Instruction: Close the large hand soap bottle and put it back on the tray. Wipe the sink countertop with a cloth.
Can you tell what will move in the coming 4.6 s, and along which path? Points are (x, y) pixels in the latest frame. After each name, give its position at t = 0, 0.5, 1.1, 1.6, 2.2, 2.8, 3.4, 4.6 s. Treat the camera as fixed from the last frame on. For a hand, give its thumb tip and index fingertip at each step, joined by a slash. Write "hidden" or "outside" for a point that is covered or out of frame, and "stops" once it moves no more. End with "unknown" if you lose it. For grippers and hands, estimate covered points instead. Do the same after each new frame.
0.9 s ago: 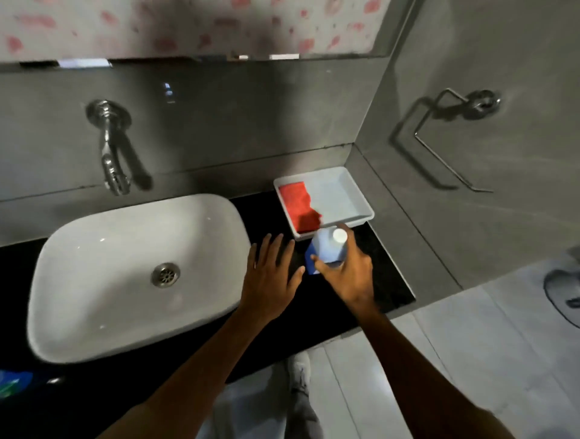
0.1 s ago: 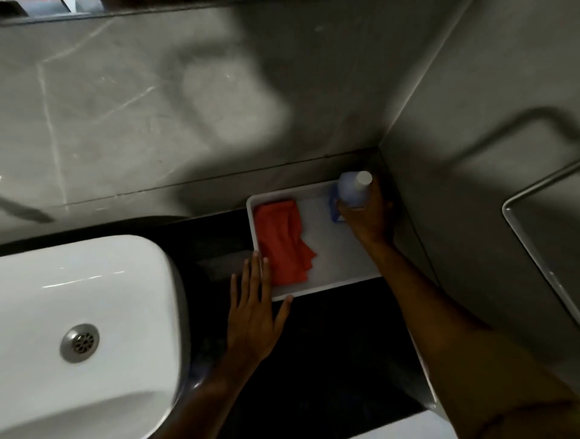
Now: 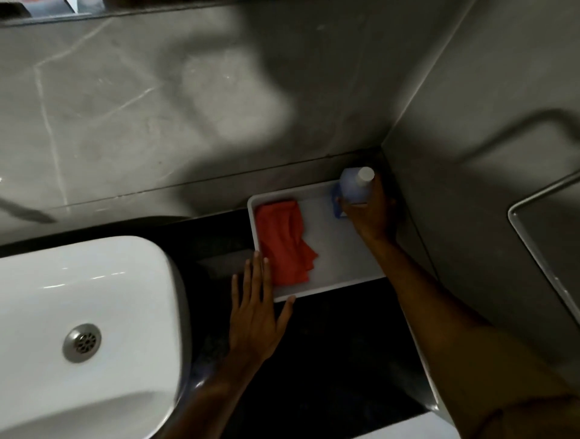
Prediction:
red cloth: (285, 242) (279, 238) (300, 225) (277, 386) (252, 393) (179, 427) outside outside
left hand: (290, 297)/(263, 262) (292, 296)/(263, 261) (284, 311)/(262, 278) outside outside outside outside outside
right hand: (336, 202)/(370, 172) (279, 240)/(291, 214) (293, 235)/(296, 214) (251, 424)/(260, 389) (213, 434)/(227, 402) outside outside outside

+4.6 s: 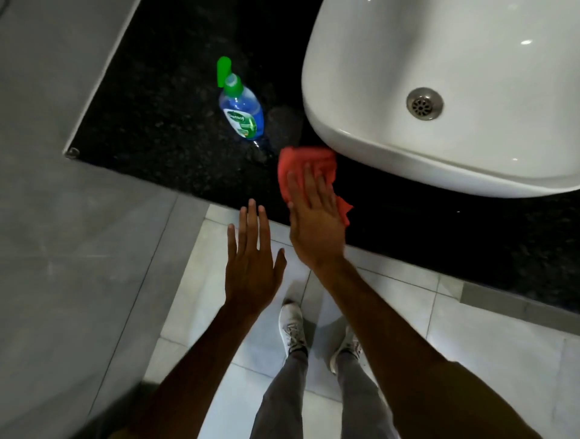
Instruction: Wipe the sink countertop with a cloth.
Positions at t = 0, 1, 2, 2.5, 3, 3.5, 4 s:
red cloth: (310, 181) (288, 201) (412, 215) (482, 232) (538, 243) (575, 192) outside
left hand: (282, 248)/(259, 212) (266, 250)/(242, 213) (330, 261)/(318, 221) (392, 281)/(384, 238) (468, 296)/(452, 248) (518, 277)/(483, 238) outside
right hand: (297, 206)/(299, 172) (289, 237)/(282, 197) (392, 222)/(411, 194) (454, 239)/(473, 213) (510, 254)/(530, 228) (565, 217)/(568, 173) outside

